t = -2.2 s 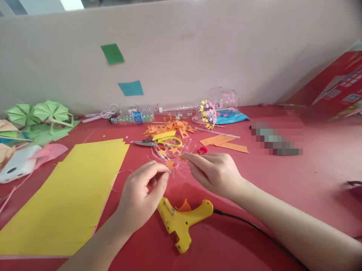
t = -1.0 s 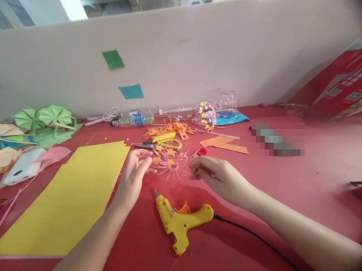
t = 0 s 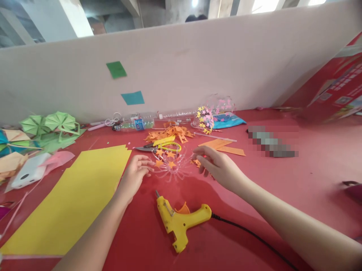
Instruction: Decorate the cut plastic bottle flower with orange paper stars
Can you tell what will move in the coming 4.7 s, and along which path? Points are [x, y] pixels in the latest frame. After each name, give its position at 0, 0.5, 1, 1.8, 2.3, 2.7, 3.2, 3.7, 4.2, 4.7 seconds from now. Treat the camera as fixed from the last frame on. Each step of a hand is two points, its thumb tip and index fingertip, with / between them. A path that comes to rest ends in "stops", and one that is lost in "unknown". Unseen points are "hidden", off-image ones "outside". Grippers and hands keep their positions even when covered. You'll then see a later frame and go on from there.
yellow hot glue gun: [179, 221] [179, 221] [179, 221] [179, 221] [179, 221] [179, 221] [179, 221] [179, 221] [194, 201] [196, 195]
orange paper star: hidden hidden hidden [193, 180] [184, 190] [182, 192] [183, 191] [152, 168] [148, 164] [157, 168]
left hand: [150, 168]/[148, 160] [146, 157]/[149, 159] [144, 159]/[141, 155] [175, 190]/[178, 191] [170, 186]/[172, 197] [178, 191]/[177, 205] [178, 193]/[178, 204] [148, 168]/[149, 182] [143, 164]/[144, 176] [152, 169]/[154, 183]
right hand: [198, 157]/[194, 155] [197, 172]/[188, 164] [209, 161]/[207, 163] [197, 172]/[198, 180] [190, 187]/[188, 196] [188, 188]/[187, 196] [189, 190]/[187, 200] [197, 228]/[186, 222] [191, 209]/[189, 204] unknown

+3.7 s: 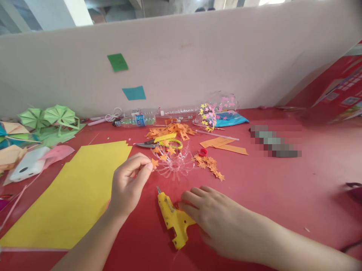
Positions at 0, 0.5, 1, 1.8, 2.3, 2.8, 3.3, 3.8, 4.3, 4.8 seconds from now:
yellow hot glue gun: [179, 220] [197, 198] [199, 192] [204, 182] [204, 182] [189, 199] [179, 210] [181, 212] stops
orange paper star: [154, 163] [150, 159] [159, 164] [160, 166] [160, 166] [159, 164] [174, 179] [183, 188] [184, 191] [192, 158]
left hand: [150, 164]/[151, 178] [145, 159]/[146, 172] [154, 165]/[156, 179] [155, 165]/[157, 178] [155, 165]/[157, 178] [153, 166]/[155, 179] [170, 176]/[169, 190] [182, 184]/[179, 195] [180, 188]/[180, 198] [172, 175]/[178, 169]
right hand: [199, 225]/[187, 219] [194, 206]/[192, 201] unknown

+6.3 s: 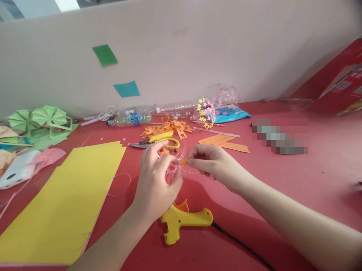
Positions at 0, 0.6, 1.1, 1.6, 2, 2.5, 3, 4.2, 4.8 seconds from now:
orange paper star: [184, 161] [182, 168] [182, 168] [182, 169] [189, 158] [185, 161] [181, 171] stops
right hand: [188, 162]/[191, 165] [186, 168]/[191, 170] [187, 169]/[191, 170] [188, 168]/[192, 170] [192, 158]/[196, 161] [189, 163]/[192, 165] [187, 171]/[190, 173] [186, 168]/[186, 168] [186, 169]/[186, 170]

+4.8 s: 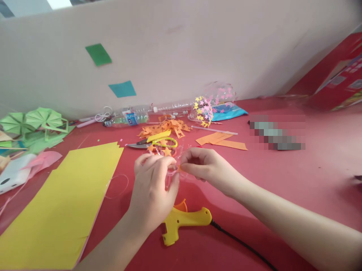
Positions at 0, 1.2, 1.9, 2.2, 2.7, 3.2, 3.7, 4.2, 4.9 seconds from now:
clear cut plastic bottle flower: [170, 158] [169, 163] [166, 167] stops
orange paper star: hidden hidden hidden hidden hidden hidden [200, 179] [186, 209] [144, 167]
left hand: [173, 170]/[177, 166] [169, 172]/[172, 171] [133, 149]/[132, 151] [134, 152]/[131, 149] [130, 157]/[128, 155] [148, 179]/[153, 176] [172, 199]/[178, 196] [178, 208]/[182, 221] [137, 168]/[140, 173]
right hand: [183, 168]/[184, 169] [188, 165]/[178, 163] [206, 141]/[215, 159] [200, 144]/[206, 151] [208, 161]/[206, 163] [204, 162]/[204, 166] [201, 175]/[202, 183] [191, 211]/[190, 219] [188, 232]/[181, 216]

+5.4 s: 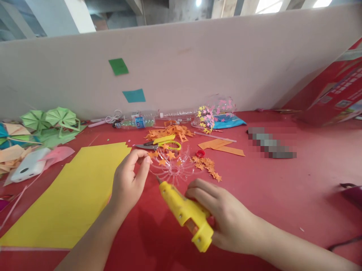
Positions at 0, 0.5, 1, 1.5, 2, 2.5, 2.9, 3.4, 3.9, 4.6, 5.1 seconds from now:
yellow hot glue gun: [187, 213] [208, 191] [207, 189] [207, 189] [206, 188] [195, 212] [183, 216] stops
orange paper star: [152, 156] [165, 162] [165, 162] [165, 162] [165, 162] [154, 158] [170, 171] [178, 188] [182, 191] [178, 166] [179, 162]
left hand: [148, 158]/[149, 160] [164, 166]/[164, 169] [163, 167]/[165, 170] [162, 167]/[164, 170] [162, 167]/[165, 170] [150, 163]/[153, 164] [166, 171]/[169, 180] [174, 186]/[175, 194] [175, 183]/[176, 191] [175, 169]/[174, 164] [173, 169]/[175, 161]
right hand: [194, 219]/[185, 207] [198, 202]/[204, 199] [198, 198]/[207, 202] [197, 196]/[205, 200] [197, 195]/[207, 201] [191, 218]/[193, 213] [193, 217]/[186, 209] [190, 190]/[183, 194] [197, 193]/[191, 200] [182, 164]/[181, 168] [186, 160]/[185, 164]

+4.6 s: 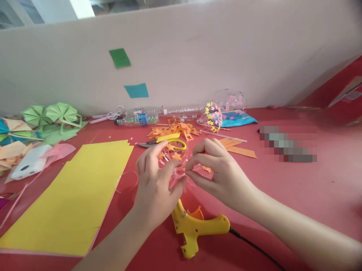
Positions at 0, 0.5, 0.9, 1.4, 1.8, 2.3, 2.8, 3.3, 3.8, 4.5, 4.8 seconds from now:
clear cut plastic bottle flower: [178, 166] [180, 167] [180, 167] [180, 167] [180, 167] [180, 170] [182, 173] [187, 168] [184, 171] stops
orange paper star: [184, 170] [187, 166] [188, 166] [194, 161] [193, 162] [186, 177] [187, 176] hidden hidden hidden hidden
left hand: [181, 172]/[180, 167] [179, 172]/[181, 164] [179, 176]/[181, 171] [169, 171]/[172, 164] [169, 170]/[174, 163] [180, 178]/[181, 171] [181, 181]/[181, 165] [184, 182]/[175, 161] [184, 181]/[189, 183] stops
right hand: [190, 168]/[188, 173] [195, 164]/[193, 169] [198, 164]/[196, 168] [201, 160]/[200, 164] [201, 161]/[200, 167] [193, 173]/[191, 178] [196, 174]/[194, 181] [191, 178]/[187, 176] [191, 177]/[184, 174] [192, 176]/[188, 172] [192, 177]/[188, 175]

